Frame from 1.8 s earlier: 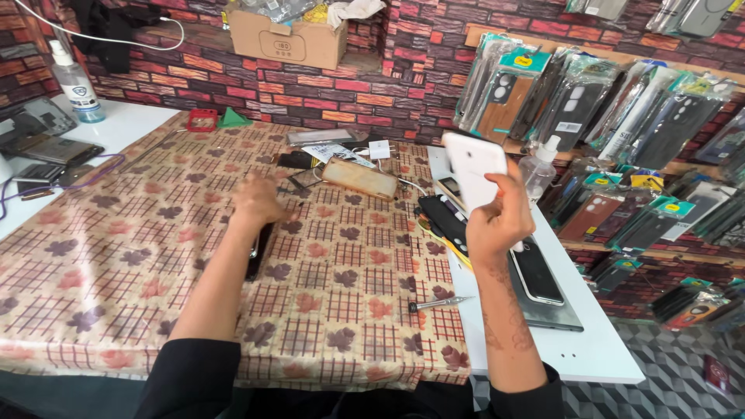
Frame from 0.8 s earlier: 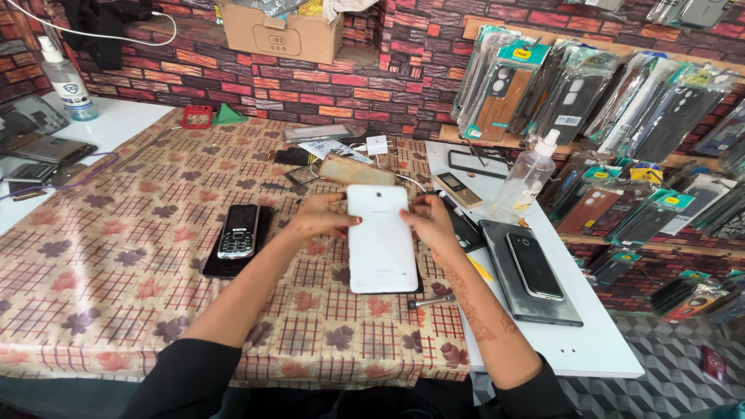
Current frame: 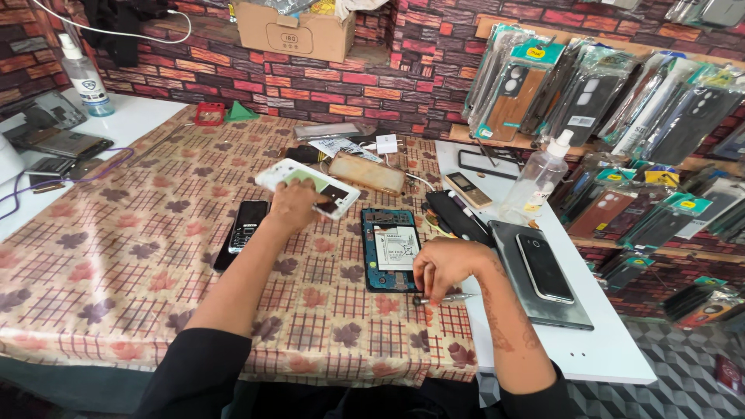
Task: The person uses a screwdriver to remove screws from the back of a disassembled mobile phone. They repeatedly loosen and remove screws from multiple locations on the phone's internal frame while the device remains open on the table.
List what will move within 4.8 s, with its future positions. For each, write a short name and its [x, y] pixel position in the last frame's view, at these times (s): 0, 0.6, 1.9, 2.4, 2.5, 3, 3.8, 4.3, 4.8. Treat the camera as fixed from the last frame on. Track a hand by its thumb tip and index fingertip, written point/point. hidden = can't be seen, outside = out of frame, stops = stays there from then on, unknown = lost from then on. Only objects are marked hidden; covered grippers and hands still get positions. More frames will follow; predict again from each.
small silver screwdriver: [441, 298] [371, 229] [392, 228] [414, 240] stops
left hand: [321, 219]/[327, 202] [343, 237]/[347, 209] [357, 229]/[356, 204] [374, 279]/[376, 218] stops
right hand: [436, 302]/[422, 287] [385, 223]/[383, 213] [408, 213]/[401, 199] [423, 220]/[414, 212] [423, 221]/[414, 214] [420, 227]/[411, 218] stops

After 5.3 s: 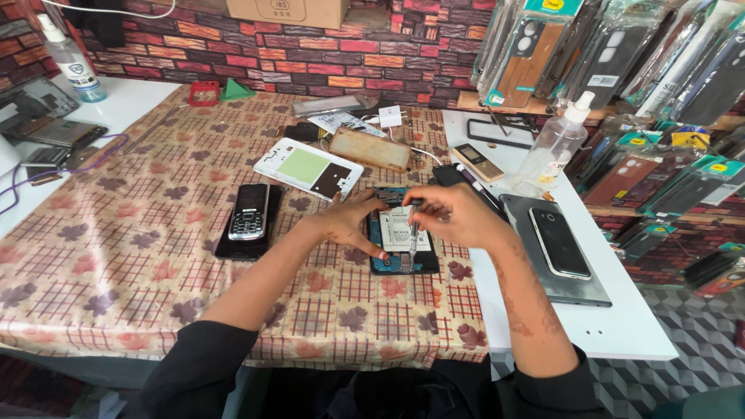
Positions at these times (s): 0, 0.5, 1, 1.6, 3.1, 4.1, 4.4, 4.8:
small silver screwdriver: [414, 234] [401, 252] [414, 245] [425, 235] [424, 240] [428, 238] [429, 238] [420, 251]
left hand: [379, 264]/[383, 206] [376, 268]/[382, 213] [381, 268]/[392, 203] [369, 260]/[363, 187] [334, 237]/[336, 227] [337, 243]/[338, 234] [357, 240]/[360, 234] [387, 260]/[391, 253]
right hand: [415, 218]/[405, 200] [404, 267]/[407, 238] [409, 267]/[428, 227] [419, 243]/[439, 211] [411, 252]/[441, 216] [416, 239]/[451, 211] [417, 242]/[449, 212] [413, 252]/[437, 220]

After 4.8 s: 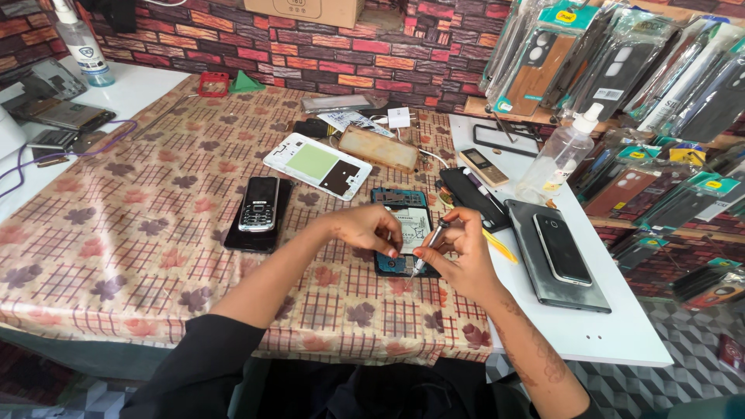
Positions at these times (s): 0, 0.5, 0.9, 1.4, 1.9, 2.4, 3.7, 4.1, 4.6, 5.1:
small silver screwdriver: [427, 250] [444, 237] [464, 228] [450, 241] [440, 242] [410, 259] [430, 247] stops
left hand: [393, 258]/[397, 252] [400, 276]/[408, 274] [403, 258]/[408, 257] [400, 254]/[404, 252] [387, 264]/[392, 261] [354, 229]/[374, 231] [392, 269]/[382, 242] stops
right hand: [421, 251]/[446, 221] [437, 235]/[472, 213] [456, 230]/[499, 219] [440, 244]/[482, 236] [431, 246]/[465, 228] [412, 262]/[436, 243] [427, 248]/[453, 233] stops

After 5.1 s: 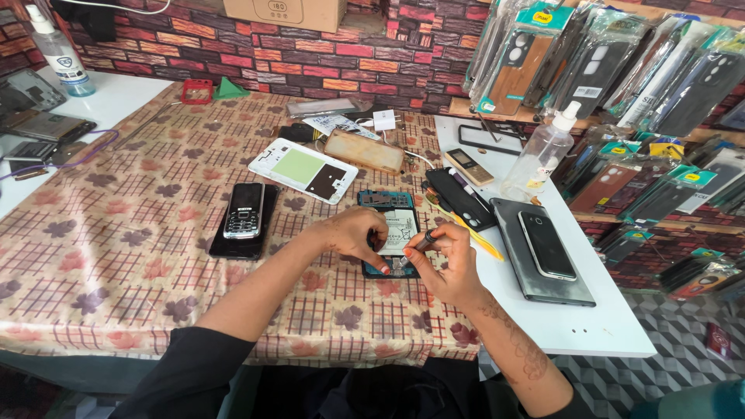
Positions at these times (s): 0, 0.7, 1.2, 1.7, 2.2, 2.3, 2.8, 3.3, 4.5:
small silver screwdriver: [416, 249] [416, 248] [416, 249] [414, 249] [407, 252] [404, 249] [403, 248] [405, 246] [415, 233]
left hand: [382, 274]/[371, 249] [382, 275]/[371, 248] [381, 275]/[372, 248] [382, 275]/[371, 249] [381, 274]/[372, 248] [381, 274]/[371, 248] [384, 263]/[373, 245] [328, 230]/[332, 220] [382, 243]/[382, 233]
right hand: [412, 251]/[436, 235] [412, 250]/[436, 233] [412, 250]/[436, 234] [408, 251]/[429, 231] [403, 264]/[423, 237] [405, 257]/[420, 234] [397, 262]/[416, 227] [400, 262]/[418, 230] [403, 245]/[432, 210]

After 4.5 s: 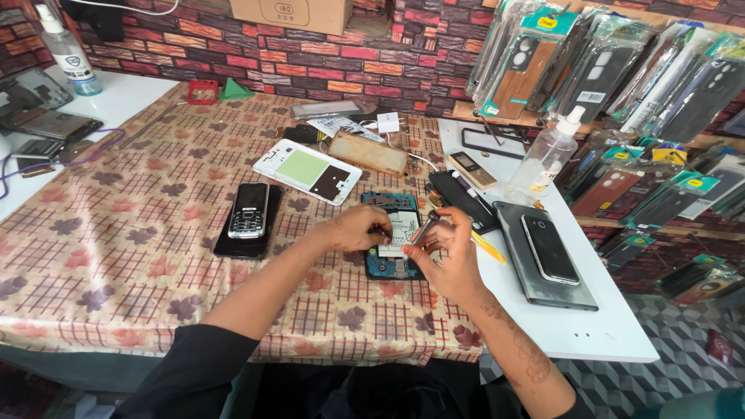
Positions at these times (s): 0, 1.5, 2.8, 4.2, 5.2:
blue-framed phone body with white battery: [395, 235] [397, 235] [391, 255] stops
small silver screwdriver: [420, 235] [427, 229] [440, 204] [432, 208] [431, 207]
left hand: [386, 244]/[386, 235] [384, 240]/[383, 205] [382, 258]/[384, 224] stops
right hand: [408, 247]/[437, 212] [419, 232]/[433, 219] [432, 208]/[449, 200] [427, 211]/[442, 202] [426, 211]/[441, 201]

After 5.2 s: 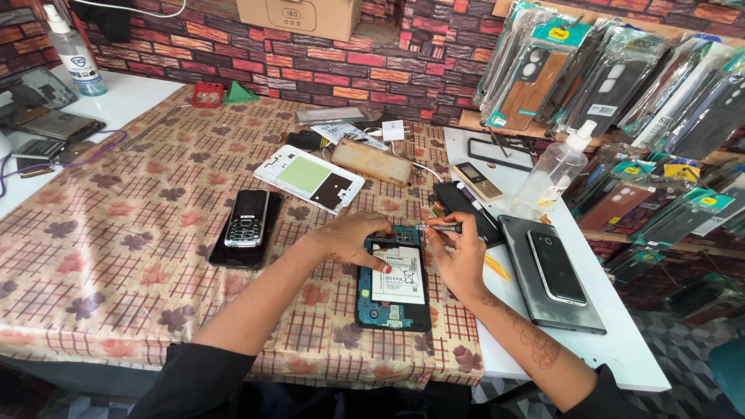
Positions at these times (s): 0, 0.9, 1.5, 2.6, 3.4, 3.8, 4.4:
small silver screwdriver: [436, 227] [435, 228] [437, 228] [428, 219] [420, 203] stops
left hand: [385, 275]/[387, 236] [396, 275]/[399, 228] [399, 271]/[396, 227] [398, 274]/[396, 229] [372, 231]/[376, 220] [327, 246]/[332, 244] [324, 254]/[325, 251]
right hand: [431, 230]/[447, 221] [431, 231]/[447, 221] [432, 230]/[449, 221] [430, 221]/[436, 205] [416, 206]/[430, 174] [416, 209]/[432, 177] [409, 216]/[430, 183]

